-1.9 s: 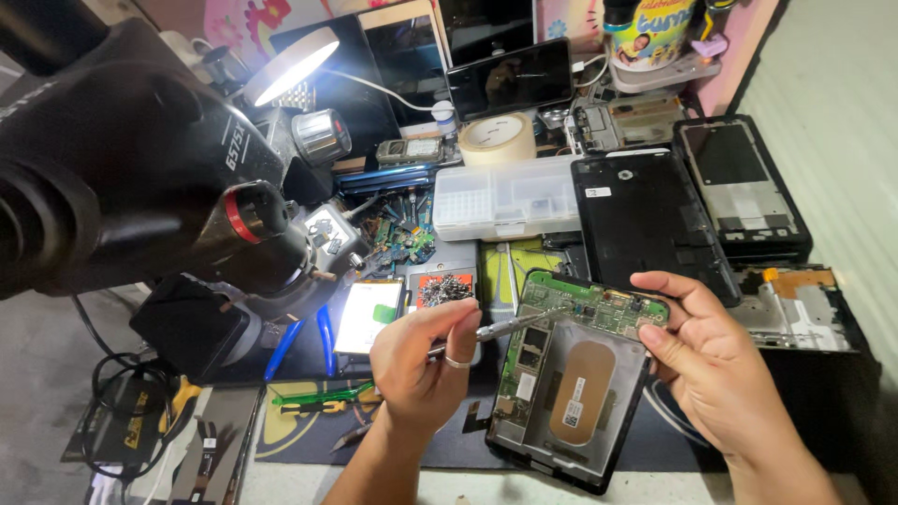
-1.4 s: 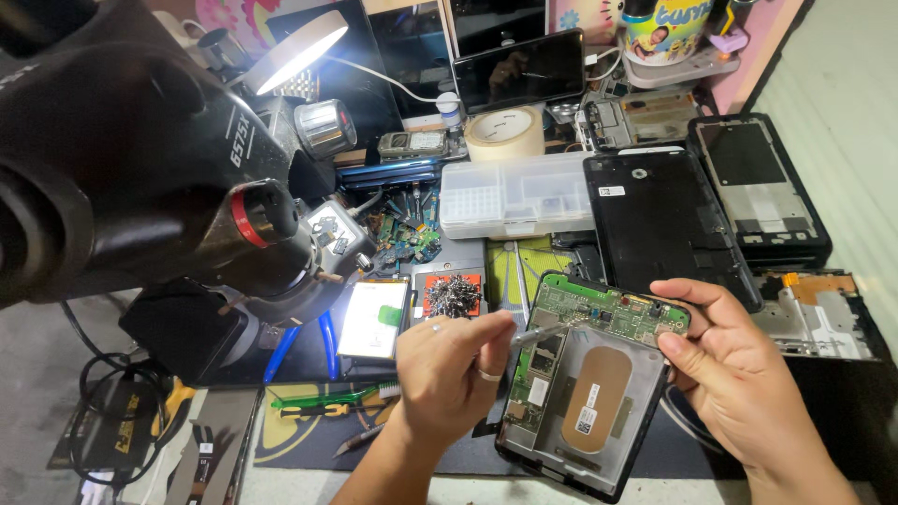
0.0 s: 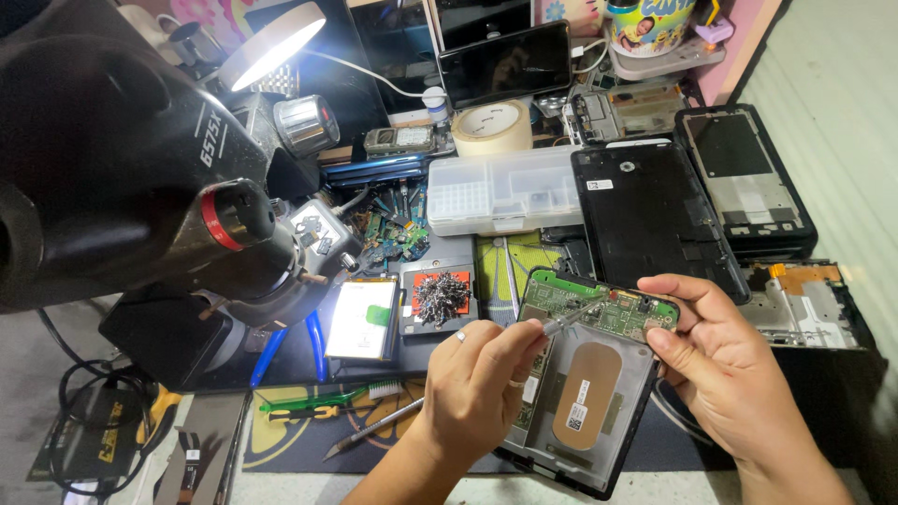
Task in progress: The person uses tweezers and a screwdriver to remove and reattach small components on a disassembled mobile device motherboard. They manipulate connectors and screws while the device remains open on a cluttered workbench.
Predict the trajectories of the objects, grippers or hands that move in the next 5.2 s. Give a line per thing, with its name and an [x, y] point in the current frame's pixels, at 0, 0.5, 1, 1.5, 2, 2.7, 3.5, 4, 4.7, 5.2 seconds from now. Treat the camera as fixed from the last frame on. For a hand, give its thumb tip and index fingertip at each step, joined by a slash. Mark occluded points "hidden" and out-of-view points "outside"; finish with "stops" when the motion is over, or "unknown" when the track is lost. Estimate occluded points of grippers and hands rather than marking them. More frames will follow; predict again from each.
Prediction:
opened tablet with green motherboard: [582, 379] [584, 379] [585, 377] [592, 372] [594, 371] [589, 363] [612, 349] [605, 358] [612, 353] [611, 353]
silver screwdriver with red cap: [547, 330] [552, 331] [541, 324] [583, 351] [579, 351] [442, 387] [453, 428] stops
metal craft knife with brass end: [379, 425] [379, 425] [379, 425] [379, 425] [379, 425] [381, 422] [382, 420] [444, 359] [609, 299] [622, 377]
left hand: [540, 344]/[533, 323] [544, 344]/[537, 322] [532, 331]/[526, 315] [577, 363]/[578, 337] [571, 355]/[565, 338] [419, 405]/[422, 389] [384, 427]/[384, 411] [438, 359]/[428, 340] [615, 326]/[597, 311] [621, 383]/[638, 358]
right hand: [652, 328]/[645, 286] [655, 329]/[640, 290] [649, 352]/[643, 279] [659, 361]/[647, 274] [660, 360]/[649, 275] [666, 339]/[671, 284] [686, 325]/[699, 280] [667, 329]/[681, 252] [665, 325]/[669, 239] [670, 320]/[671, 239]

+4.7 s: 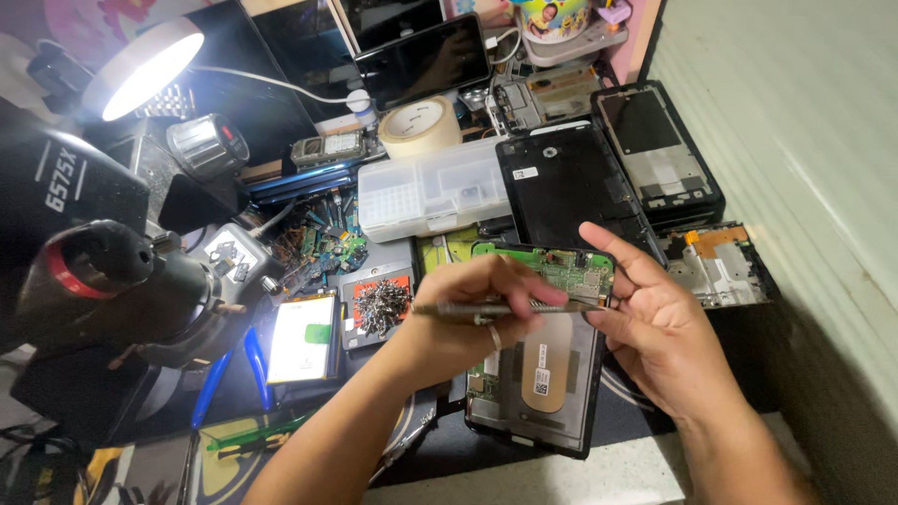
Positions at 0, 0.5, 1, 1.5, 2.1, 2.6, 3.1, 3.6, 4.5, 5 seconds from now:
metal craft knife with brass end: [502, 309] [524, 390] [523, 392] [525, 393] [517, 377] [501, 339] [522, 384] [508, 329] [499, 302] [496, 311]
left hand: [535, 325]/[515, 313] [544, 384]/[556, 358] [547, 389]/[551, 362] [547, 390]/[525, 376] [539, 381]/[531, 360] [541, 336]/[539, 325] [539, 382]/[532, 368] [559, 341]/[549, 315] [550, 315]/[528, 303] [543, 317]/[539, 301]
right hand: [586, 316]/[583, 227] [590, 310]/[586, 227] [591, 308]/[588, 226] [592, 309]/[587, 229] [596, 309]/[587, 236] [601, 313]/[588, 236] [616, 276]/[588, 228] [623, 286]/[598, 243] [624, 283]/[600, 241] [600, 309]/[591, 232]

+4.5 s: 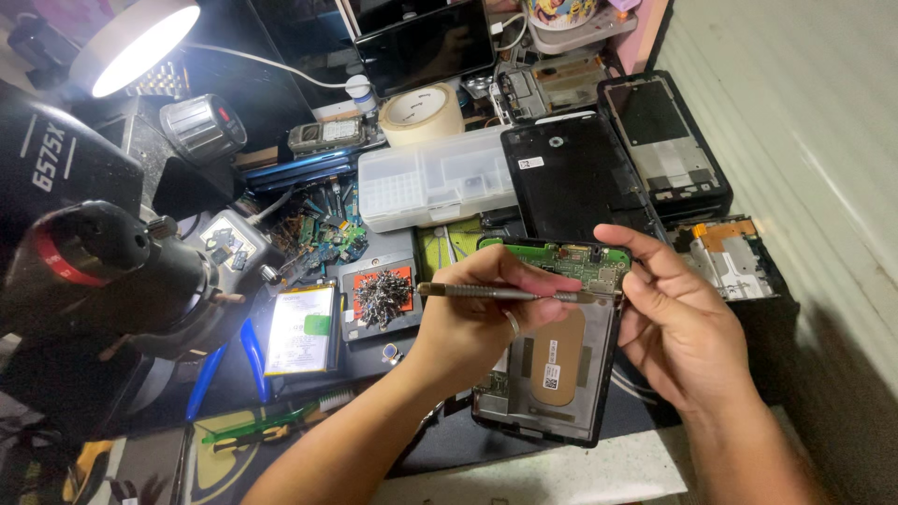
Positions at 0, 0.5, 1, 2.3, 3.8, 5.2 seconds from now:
metal craft knife with brass end: [508, 293] [504, 302] [441, 271] [436, 294] outside outside
left hand: [559, 306]/[536, 294] [552, 309]/[548, 292] [503, 274]/[492, 259] [506, 297]/[493, 278] outside/[477, 492] [494, 496]/[472, 479]
right hand: [631, 275]/[606, 233] [607, 301]/[598, 224] [625, 300]/[594, 226] [620, 311]/[592, 229] [607, 309]/[592, 235] [614, 306]/[595, 227]

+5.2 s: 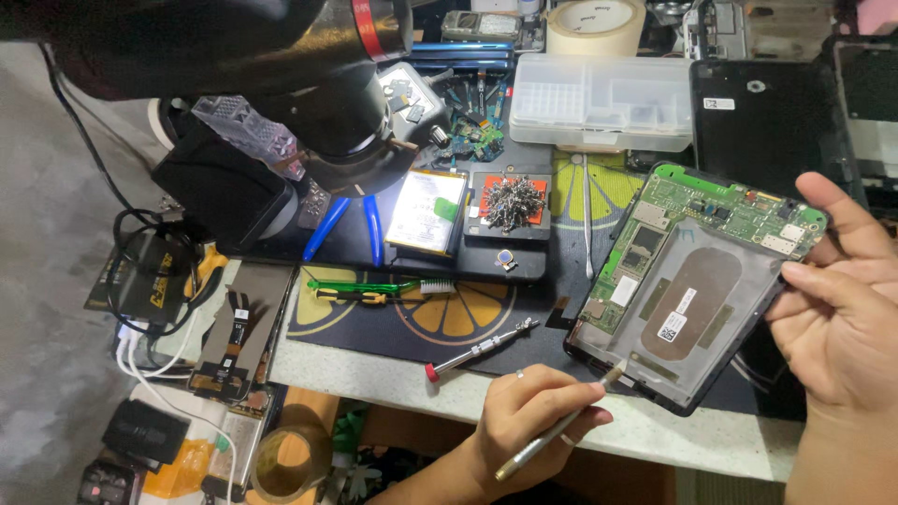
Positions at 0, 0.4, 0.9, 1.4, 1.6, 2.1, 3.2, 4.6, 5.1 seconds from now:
opened tablet with green motherboard: [688, 283] [682, 287] [681, 292] [684, 293] [683, 293] [687, 277] [711, 283] [713, 335] [737, 205]
metal craft knife with brass end: [558, 425] [560, 426] [500, 408] [452, 316] [450, 316] [452, 302] [437, 310] stops
thin flat metal pry tool: [586, 217] [586, 217] [586, 217] [586, 217] [586, 217] [586, 217] [586, 217] [671, 162] [614, 117]
left hand: [611, 415]/[598, 392] [621, 438]/[596, 403] [518, 401]/[523, 396] [452, 334]/[445, 312] [444, 333]/[440, 320] [458, 338]/[458, 330] [505, 345]/[493, 327] [654, 161]/[661, 125] [618, 172]/[612, 139]
right hand: [797, 272]/[804, 183] [794, 270]/[796, 183] [796, 273]/[800, 186] [798, 272]/[803, 186] [798, 274]/[805, 186] [798, 261]/[810, 195] [823, 320]/[852, 283] [813, 390]/[836, 341] [824, 270]/[866, 206]

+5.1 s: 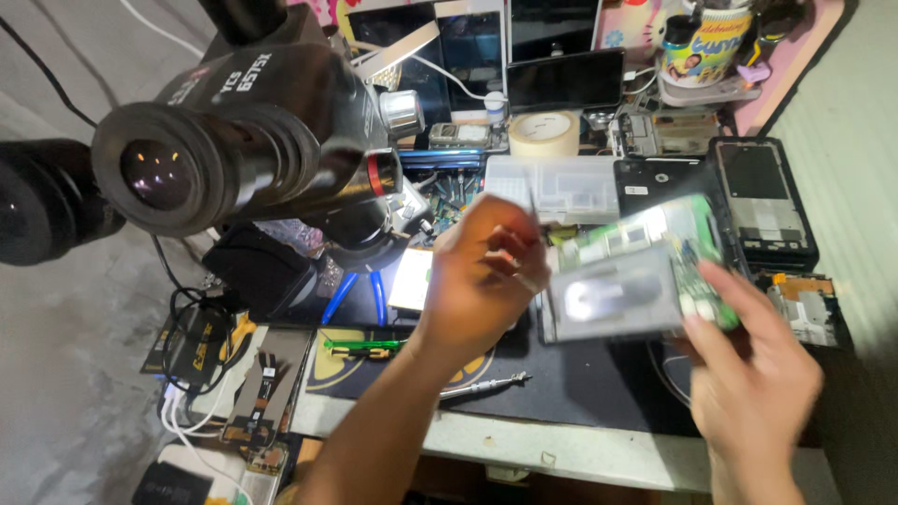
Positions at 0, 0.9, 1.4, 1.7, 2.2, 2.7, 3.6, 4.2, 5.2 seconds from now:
opened tablet with green motherboard: [634, 274] [616, 259] [609, 270] [604, 273] [605, 274] [603, 275] [601, 269] stops
thin flat metal pry tool: [535, 224] [572, 274] [570, 309] [589, 367] [613, 381] [647, 395] [622, 372] [624, 348] [641, 333]
left hand: [542, 257]/[534, 238] [589, 274]/[565, 258] [612, 309]/[609, 296] [646, 339]/[635, 336] [657, 343]/[652, 337] [673, 353]/[656, 371] [632, 362]/[647, 345] [621, 354]/[635, 332] [640, 334]/[637, 337]
right hand: [693, 317]/[710, 273] [681, 240]/[665, 228] [672, 244]/[663, 213] [673, 233]/[663, 207] [675, 233]/[664, 207] [673, 236]/[665, 209] [675, 237]/[659, 199] stops

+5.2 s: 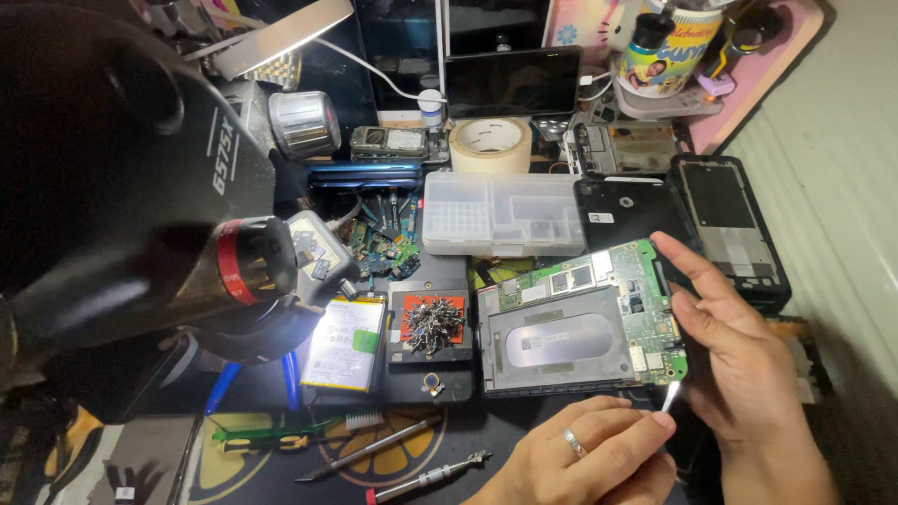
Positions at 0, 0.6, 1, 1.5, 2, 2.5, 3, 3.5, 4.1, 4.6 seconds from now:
opened tablet with green motherboard: [579, 321] [583, 320] [586, 320] [588, 320] [590, 321] [608, 328] [649, 378] [637, 374] [634, 379] [635, 365]
thin flat metal pry tool: [650, 442] [652, 429] [655, 425] [681, 443] [533, 457] [464, 291] [516, 301] [556, 273] [609, 239] [523, 196]
left hand: [652, 451]/[652, 461] [652, 447]/[653, 458] [649, 452]/[653, 456] [665, 476]/[676, 470] [607, 410]/[584, 395] [491, 298]/[492, 269] [537, 305]/[530, 290] [577, 285]/[539, 227] [618, 260]/[621, 133] [545, 251]/[553, 211]
right hand: [676, 296]/[653, 244] [681, 296]/[666, 265] [688, 296]/[671, 266] [685, 295]/[670, 264] [700, 301]/[694, 262] [718, 299]/[724, 261] [760, 335]/[756, 302] [749, 334]/[723, 319] [741, 333]/[718, 317] [734, 321]/[713, 310]

